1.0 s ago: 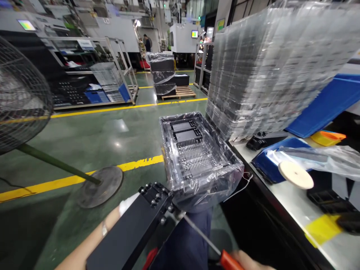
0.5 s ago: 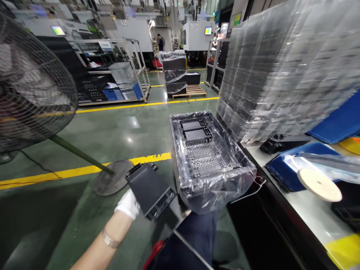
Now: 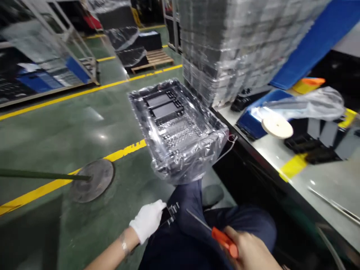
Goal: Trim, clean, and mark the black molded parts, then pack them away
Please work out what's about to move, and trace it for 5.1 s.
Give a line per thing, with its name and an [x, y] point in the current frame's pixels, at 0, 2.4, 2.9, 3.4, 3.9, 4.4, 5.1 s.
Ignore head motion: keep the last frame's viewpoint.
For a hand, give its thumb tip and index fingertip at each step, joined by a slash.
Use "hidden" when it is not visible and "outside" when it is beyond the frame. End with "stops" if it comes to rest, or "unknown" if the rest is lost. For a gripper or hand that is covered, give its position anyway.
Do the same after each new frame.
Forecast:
black molded housing with metal inserts: [168, 218] hidden hidden hidden [238, 249] [258, 261] [265, 262]

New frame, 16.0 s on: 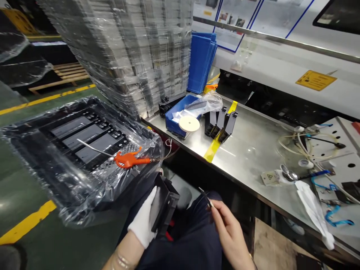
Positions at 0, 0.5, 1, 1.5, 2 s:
black molded housing: [164, 205] [163, 206] [162, 207] [157, 205] [160, 217]
slim metal trimming knife: [210, 202] [188, 220] [184, 258] [191, 240] [176, 257]
right hand: [212, 210]/[207, 204] [198, 225]/[193, 216] [193, 263]/outside [196, 245]/[190, 247] [183, 258]/[182, 265]

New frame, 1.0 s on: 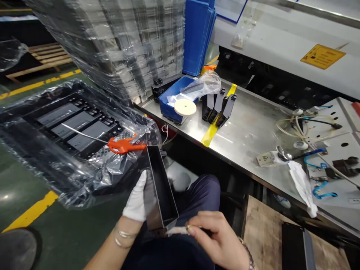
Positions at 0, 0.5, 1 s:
black molded housing: [160, 187] [154, 186] [158, 196]
slim metal trimming knife: [183, 230] [189, 216] [175, 230]
left hand: [146, 174]/[155, 170] [141, 172]/[149, 167] [138, 176]/[151, 167]
right hand: [190, 234]/[185, 239] [193, 219]/[187, 221] [180, 230]/[179, 235]

